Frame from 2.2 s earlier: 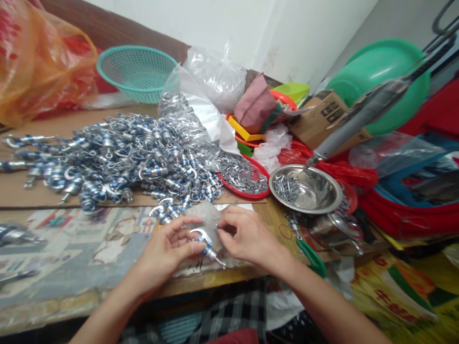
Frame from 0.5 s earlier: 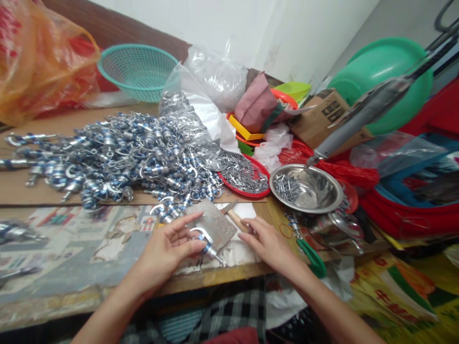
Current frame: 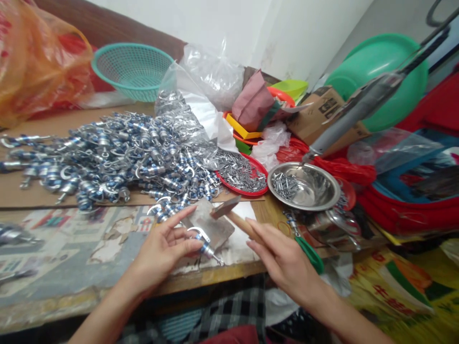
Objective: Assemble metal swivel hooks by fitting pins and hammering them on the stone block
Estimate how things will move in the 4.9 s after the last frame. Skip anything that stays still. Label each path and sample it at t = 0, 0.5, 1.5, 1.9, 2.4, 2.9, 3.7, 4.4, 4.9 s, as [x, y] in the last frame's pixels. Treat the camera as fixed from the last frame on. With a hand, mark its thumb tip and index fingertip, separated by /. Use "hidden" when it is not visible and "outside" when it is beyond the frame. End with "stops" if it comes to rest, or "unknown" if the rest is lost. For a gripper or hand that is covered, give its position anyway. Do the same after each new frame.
small wooden-handled hammer: [261, 240] [260, 259] [276, 246] stops
blue and silver swivel hook: [204, 247] [204, 246] [206, 249] [206, 243] [202, 235] [209, 242] [203, 241] stops
left hand: [207, 238]/[195, 208] [207, 239]/[191, 206] [205, 246]/[200, 241] [204, 245]/[202, 245] [204, 239]/[200, 222] [203, 240]/[206, 244] [209, 238]/[197, 214] [205, 242]/[192, 217] [205, 243]/[193, 217]
right hand: [254, 241]/[243, 222] [258, 260]/[236, 235] [228, 197]/[223, 195] [228, 196]/[222, 197] [207, 235]/[203, 235] [218, 257]/[209, 249] [245, 192]/[237, 190] [214, 222]/[210, 225] [212, 240]/[201, 244]

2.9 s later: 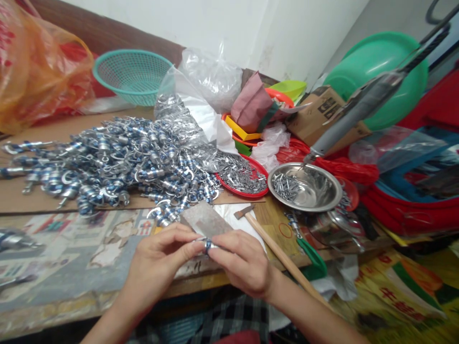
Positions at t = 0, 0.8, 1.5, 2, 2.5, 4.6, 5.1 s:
blue and silver swivel hook: [207, 246] [201, 244] [201, 244] [200, 243] [197, 240] hidden hidden
left hand: [202, 244]/[204, 247] [207, 241]/[196, 217] [204, 246]/[191, 220] stops
right hand: [217, 260]/[207, 253] [244, 194]/[236, 192] [213, 224]/[208, 228] [210, 244]/[200, 248] [205, 262]/[195, 255] [248, 191]/[244, 187] [244, 179]/[244, 180]

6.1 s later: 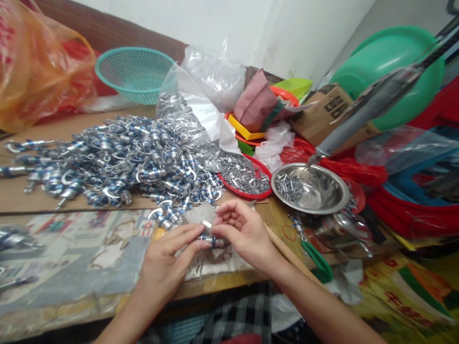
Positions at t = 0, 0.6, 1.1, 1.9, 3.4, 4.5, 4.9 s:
blue and silver swivel hook: [212, 240] [214, 246] [212, 247] [209, 240] [204, 251] [205, 251] [202, 245]
left hand: [205, 240]/[209, 229] [205, 237]/[211, 231] [204, 238]/[204, 229] [203, 240]/[204, 240] [206, 244]/[194, 213] stops
right hand: [214, 227]/[219, 214] [207, 234]/[207, 231] [211, 229]/[202, 232] [219, 252]/[208, 251] [247, 184]/[243, 184] [264, 225]/[264, 214] [202, 246]/[191, 239]

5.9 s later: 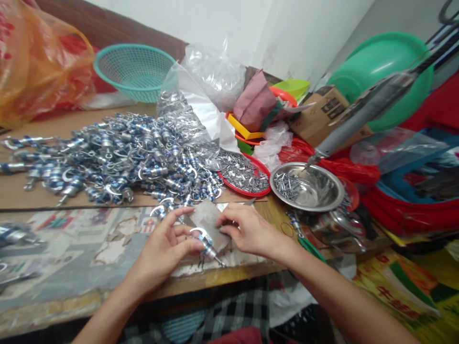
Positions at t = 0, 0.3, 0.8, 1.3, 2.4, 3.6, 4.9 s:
small wooden-handled hammer: [280, 240] [280, 240] [280, 240] [280, 240] [270, 254] [271, 236] [271, 236]
left hand: [207, 240]/[194, 211] [207, 239]/[194, 210] [208, 239]/[194, 210] [207, 239]/[193, 210] [208, 238]/[192, 208] [209, 241]/[211, 227] [209, 241]/[213, 246]
right hand: [226, 228]/[218, 229] [208, 237]/[204, 239] [201, 234]/[195, 231] [265, 230]/[264, 221] [264, 260]/[238, 237] [245, 183]/[241, 182] [230, 252]/[213, 252]

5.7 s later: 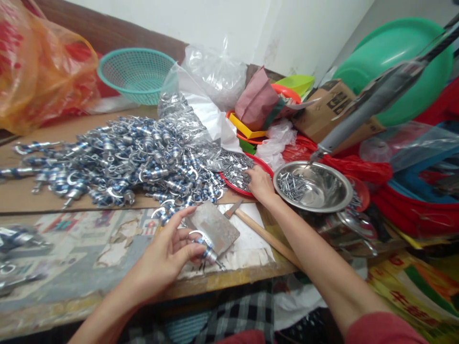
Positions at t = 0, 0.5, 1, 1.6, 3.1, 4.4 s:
small wooden-handled hammer: [268, 237] [268, 237] [270, 238] [272, 260] [276, 242] [276, 242]
blue and silver swivel hook: [207, 250] [207, 250] [208, 248] [208, 250] [209, 240] [207, 242]
left hand: [205, 240]/[196, 211] [207, 241]/[196, 209] [206, 240]/[197, 211] [206, 241]/[194, 210] [209, 241]/[210, 225] [212, 243]/[199, 210]
right hand: [247, 180]/[240, 177] [205, 241]/[199, 243] [249, 227]/[249, 216] [266, 263]/[242, 240] [215, 230]/[212, 235] [232, 204]/[226, 204]

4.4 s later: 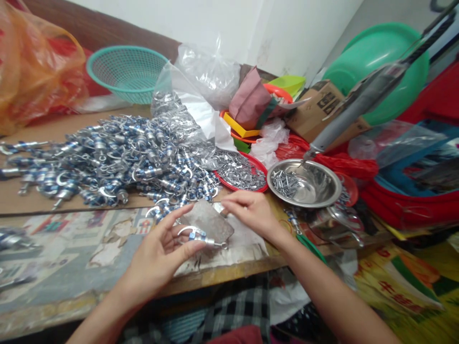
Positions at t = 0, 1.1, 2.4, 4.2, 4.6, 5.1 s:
blue and silver swivel hook: hidden hidden hidden [60, 180] [198, 234] [197, 236]
left hand: [205, 239]/[193, 208] [202, 244]/[191, 210] [203, 244]/[193, 211] [94, 193]/[56, 166] [205, 238]/[195, 229] [204, 242]/[211, 232]
right hand: [226, 202]/[220, 202] [214, 233]/[206, 238] [258, 231]/[255, 226] [239, 181]/[236, 182] [237, 174]/[235, 177] [205, 232]/[198, 232]

